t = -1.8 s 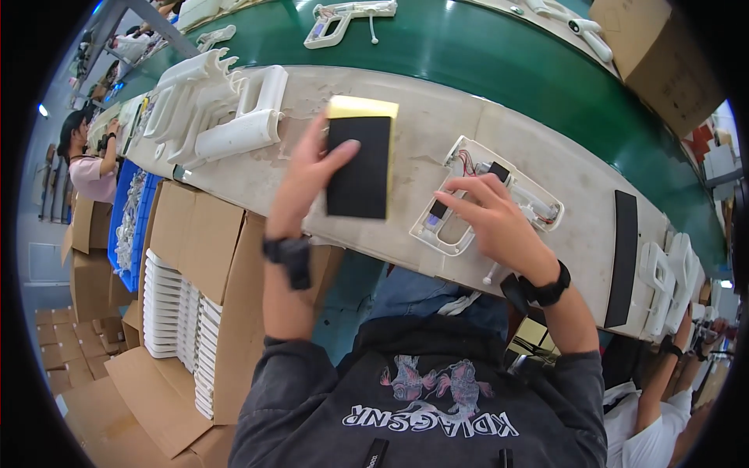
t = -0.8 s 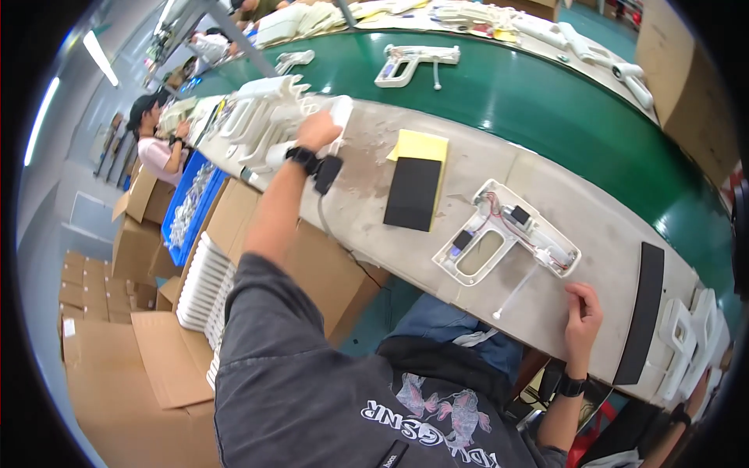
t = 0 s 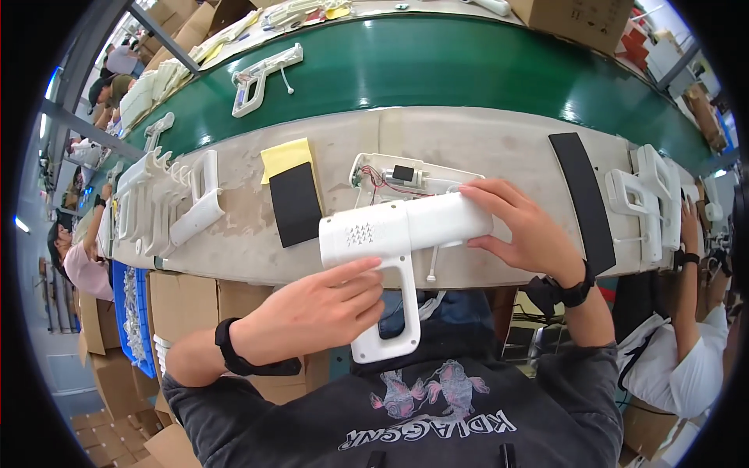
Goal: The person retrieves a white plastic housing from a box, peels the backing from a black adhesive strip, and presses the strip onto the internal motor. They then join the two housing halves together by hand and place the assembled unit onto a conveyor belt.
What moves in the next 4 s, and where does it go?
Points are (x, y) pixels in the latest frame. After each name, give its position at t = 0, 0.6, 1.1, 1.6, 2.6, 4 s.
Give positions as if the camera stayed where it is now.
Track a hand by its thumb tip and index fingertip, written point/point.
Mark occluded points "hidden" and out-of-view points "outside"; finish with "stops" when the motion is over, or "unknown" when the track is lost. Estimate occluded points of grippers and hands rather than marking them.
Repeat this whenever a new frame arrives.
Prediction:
white housing half with motor: (404, 178) (404, 178) (404, 178) (408, 186) (573, 159) (647, 193)
white housing cover half: (394, 234) (406, 164) (408, 170) (408, 168) (577, 152) (645, 189)
left hand: (350, 306)/(363, 298) (328, 142)/(346, 123) (370, 187)/(369, 148) (370, 198)/(369, 158) (350, 199)/(358, 172) (290, 180)/(281, 164)
right hand: (477, 253)/(463, 191) (470, 199)/(486, 170) (472, 217)/(481, 182) (479, 198)/(476, 170) (636, 191)/(622, 182) (669, 185)/(672, 176)

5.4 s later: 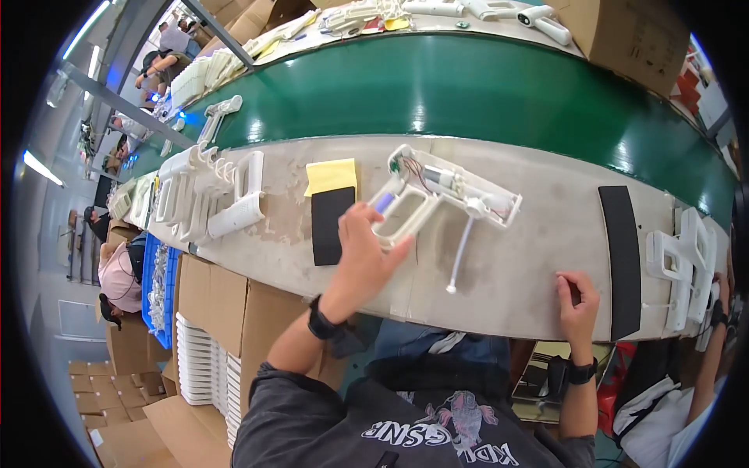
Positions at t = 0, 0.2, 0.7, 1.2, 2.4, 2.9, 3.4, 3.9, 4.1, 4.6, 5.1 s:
black foam pad sheet: (330, 225) (330, 225) (330, 225) (354, 244) (369, 360) (408, 352) (407, 378) (403, 340) (429, 355) (495, 400) (487, 369)
white housing half with motor: (440, 193) (448, 214) (452, 220) stops
yellow backing paper: (331, 175) (331, 175) (331, 175) (340, 186) (418, 357) (440, 313) (431, 353) (468, 372) (544, 406) outside hidden
left hand: (407, 243)/(379, 215) (432, 279)/(393, 248) (336, 216)/(309, 202) (362, 218)/(328, 204) (397, 357)/(401, 335) (427, 352)/(418, 344) (422, 383)/(427, 368) (401, 331)/(403, 323) (394, 336)/(398, 328) (446, 379)/(443, 362) (461, 359)/(455, 350)
right hand: (563, 280)/(560, 277) (562, 279)/(560, 276) (567, 277)/(565, 275) (557, 275)/(556, 273) (445, 334)/(456, 333) (437, 358)/(441, 333) (431, 374)/(445, 341) (477, 350)/(479, 358) (555, 382)/(551, 389) outside (525, 394)/(530, 387)

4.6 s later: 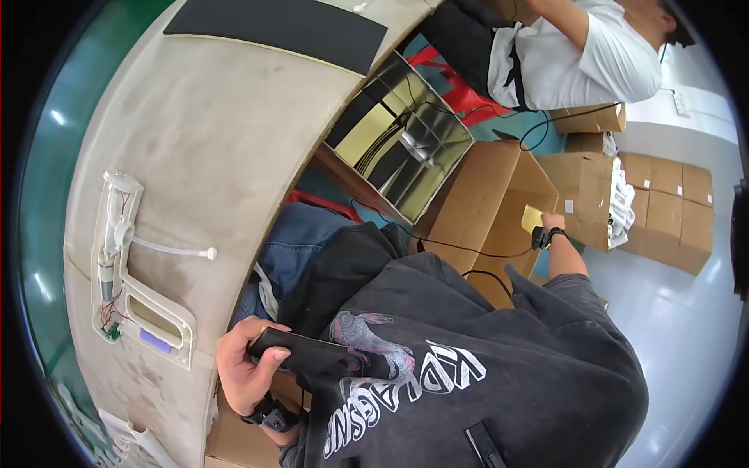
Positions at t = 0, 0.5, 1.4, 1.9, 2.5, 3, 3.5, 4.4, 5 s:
black foam pad sheet: (302, 352) (301, 309) (256, 343) (256, 352) (254, 350) (230, 337) (245, 344) (235, 361) (143, 394)
small black foam strip: hidden hidden hidden (233, 374) (103, 256) (98, 295) stops
small black foam strip: hidden hidden hidden hidden (227, 376) (200, 369) (175, 377) (151, 347) (151, 347)
left hand: (286, 350)/(273, 332) (277, 307)/(267, 306) (225, 378)/(224, 381) (241, 387)/(234, 392) (231, 387)/(228, 385) (212, 379)/(206, 372) (216, 385)/(208, 374) (209, 402)/(194, 387) (143, 418)/(138, 433)
right hand: (544, 212)/(549, 212) (375, 222)/(370, 209) (252, 349)/(224, 342) (248, 370)/(232, 365) (108, 258)/(95, 260) (192, 367)/(156, 367) (202, 374)/(185, 369) (124, 276)/(115, 314) (171, 111)/(156, 123)

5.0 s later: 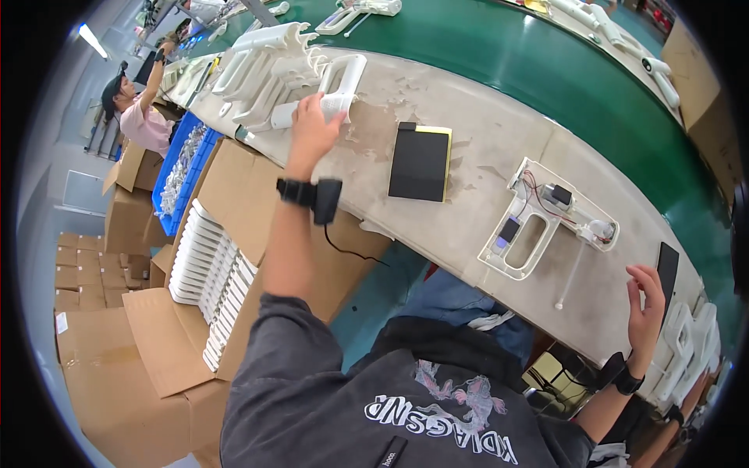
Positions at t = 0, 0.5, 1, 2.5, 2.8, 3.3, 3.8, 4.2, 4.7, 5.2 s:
white housing half with motor: (550, 211) (550, 211) (550, 211) (550, 211) (550, 211) (547, 207) (539, 202) (563, 245) (582, 292) (583, 311)
white housing cover half: (323, 103) (322, 108) (548, 185) (574, 204) (567, 203) (565, 204) (553, 201) (575, 265) (598, 316) (605, 328)
left hand: (345, 112)/(321, 91) (355, 97)/(335, 83) (472, 273)/(504, 271) (488, 235)/(512, 237) (483, 229)/(509, 235) (486, 219)/(518, 231) (539, 173)/(515, 157) (528, 261)/(538, 203) (529, 301)/(558, 243) (582, 353)/(597, 303)
right hand: (632, 283)/(630, 271) (630, 281)/(630, 270) (629, 221)/(638, 173) (595, 253)/(614, 211) (590, 254)/(606, 217) (595, 239)/(605, 211) (589, 242)/(593, 211) (602, 310)/(615, 252) (604, 354)/(637, 301) (601, 344)/(615, 290)

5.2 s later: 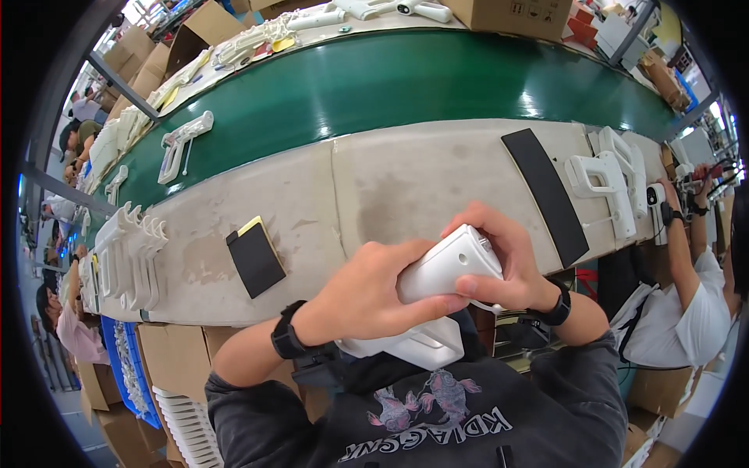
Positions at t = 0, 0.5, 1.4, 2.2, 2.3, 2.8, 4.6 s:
white housing half with motor: (431, 275) (421, 289) (410, 357) (419, 361) (420, 360) (429, 365) (631, 163)
white housing cover half: (441, 283) (434, 299) (408, 360) (419, 365) (420, 364) (435, 370) (632, 160)
left hand: (454, 311)/(445, 256) (428, 334)/(421, 269) (430, 365)/(422, 326) (446, 369)/(427, 341) (446, 373)/(439, 341) (463, 356)/(465, 317) (380, 295)/(401, 287)
right hand: (461, 292)/(446, 234) (465, 296)/(444, 236) (414, 334)/(404, 307) (417, 344)/(411, 327) (417, 343)/(409, 326) (422, 309)/(427, 320) (637, 184)/(633, 186)

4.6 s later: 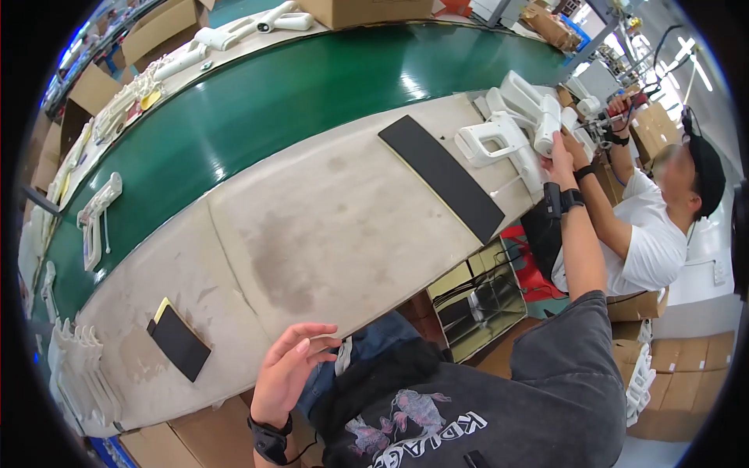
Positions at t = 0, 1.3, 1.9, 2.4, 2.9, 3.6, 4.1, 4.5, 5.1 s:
cardboard box flap: (158, 450) outside (129, 445) (169, 442) (166, 458) stops
left hand: (303, 343)/(322, 326) outside (147, 437)/(134, 430) (223, 450)/(217, 451) (197, 457)/(197, 466) outside (206, 459)/(214, 461) outside outside
right hand: (551, 133)/(547, 136) (307, 265)/(310, 261) (312, 262)/(310, 257) (308, 270)/(307, 263) (297, 278)/(298, 269) (296, 281)/(297, 270) (295, 280)/(298, 270) (313, 260)/(312, 254) (309, 268)/(309, 263)

